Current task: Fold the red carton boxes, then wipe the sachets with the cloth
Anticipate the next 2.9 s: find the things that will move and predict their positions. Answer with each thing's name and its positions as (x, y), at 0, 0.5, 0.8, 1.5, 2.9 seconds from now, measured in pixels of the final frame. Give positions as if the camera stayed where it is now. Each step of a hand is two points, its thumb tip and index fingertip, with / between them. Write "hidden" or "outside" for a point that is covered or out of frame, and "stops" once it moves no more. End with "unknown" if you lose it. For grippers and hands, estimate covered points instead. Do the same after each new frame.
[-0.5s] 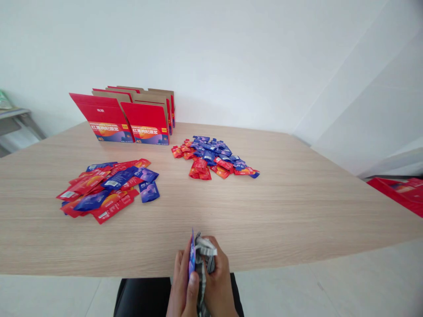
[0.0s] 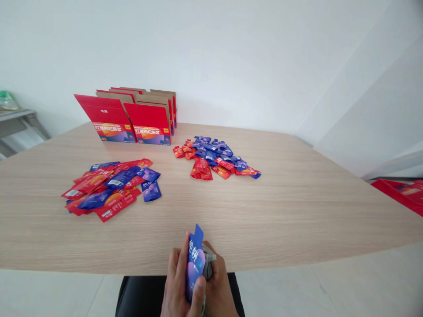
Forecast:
grey striped cloth: (209, 263) (216, 261) (196, 275) (222, 267) (246, 249)
blue sachet: (196, 262) (199, 265) (146, 193) hidden (105, 178)
left hand: (196, 269)/(187, 237) (198, 274)/(192, 238) (150, 201)/(141, 186) unknown
right hand: (187, 261)/(187, 267) (197, 253)/(194, 254) (194, 261)/(189, 257) (222, 239)/(215, 243) (248, 222)/(241, 224)

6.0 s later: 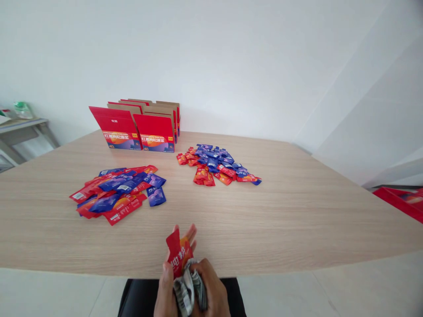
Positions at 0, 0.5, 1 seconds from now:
grey striped cloth: (188, 287) (190, 283) (200, 281)
red sachet: (179, 253) (179, 254) (175, 265)
left hand: (168, 258)/(185, 235) (167, 258)/(187, 246) (159, 251)/(177, 238)
right hand: (189, 281)/(184, 281) (190, 277)/(185, 277) (200, 273)/(194, 275)

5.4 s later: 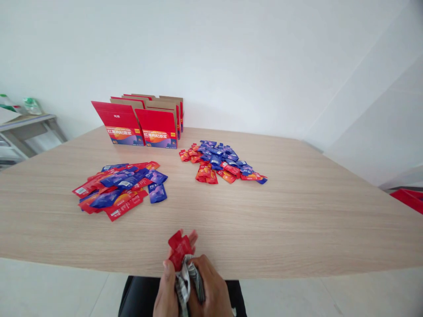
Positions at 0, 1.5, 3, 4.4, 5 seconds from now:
grey striped cloth: (188, 282) (216, 261) (231, 263) (200, 283) (195, 283)
red sachet: (180, 251) hidden (133, 167) stops
red sachet: (205, 171) (205, 171) (217, 219) (193, 236) (184, 240)
right hand: (187, 279)/(182, 272) (215, 238)/(210, 236) (232, 239)/(228, 239) (194, 270)/(193, 271) (192, 276)/(190, 276)

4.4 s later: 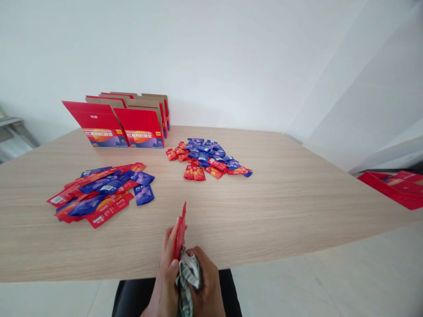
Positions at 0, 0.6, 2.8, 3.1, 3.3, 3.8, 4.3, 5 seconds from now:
grey striped cloth: (188, 277) (182, 279) (187, 277) (197, 270) (182, 281) (216, 265) (232, 253) (230, 246)
red sachet: (180, 234) (172, 239) (177, 244) (177, 236) (176, 231) (132, 172) (137, 184) (136, 186)
left hand: (175, 258)/(181, 226) (163, 249)/(180, 235) (170, 258)/(183, 248) unknown
right hand: (181, 267)/(181, 267) (179, 273)/(177, 272) (184, 268)/(179, 265) (191, 262)/(188, 258) (182, 273)/(173, 267) (214, 243)/(209, 248) (231, 226)/(227, 226) (233, 220)/(228, 220)

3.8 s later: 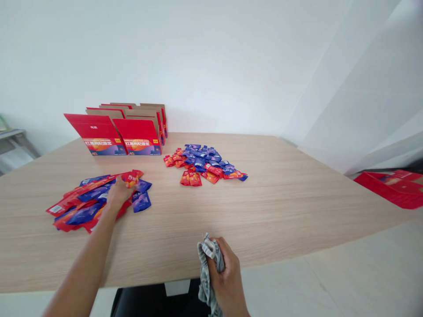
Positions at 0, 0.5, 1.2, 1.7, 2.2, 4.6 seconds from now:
grey striped cloth: (209, 270) (226, 258) (225, 251) (221, 252) (219, 265) (190, 276)
red sachet: (129, 180) (133, 192) stops
red sachet: (196, 179) (196, 179) (196, 178) (199, 190) (216, 223) (180, 249)
left hand: (140, 182)/(130, 181) (137, 180)/(133, 179) (203, 185)/(198, 179) (202, 198)/(197, 188) (212, 235)/(214, 218) (168, 258)/(186, 246)
right hand: (207, 248)/(203, 253) (225, 231)/(221, 231) (227, 225)/(223, 225) (222, 229)/(217, 229) (216, 238)/(213, 239) (189, 263)/(184, 264)

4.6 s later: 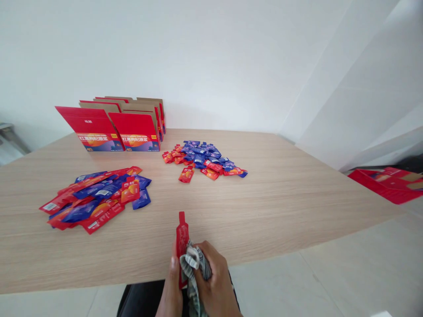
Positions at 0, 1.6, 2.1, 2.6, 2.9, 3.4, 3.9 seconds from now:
grey striped cloth: (194, 271) (194, 261) (190, 263) (198, 259) (191, 263) (212, 250) (210, 252)
red sachet: (182, 245) (186, 235) (181, 232) (169, 221) (162, 215) (109, 191) (117, 186)
left hand: (170, 254)/(187, 241) (182, 250)/(187, 233) (179, 249)/(183, 239) unknown
right hand: (193, 258)/(187, 260) (188, 252)/(186, 252) (186, 255)/(184, 256) (193, 249)/(190, 248) (189, 249)/(186, 251) (210, 223)/(207, 225) (208, 224)/(204, 225)

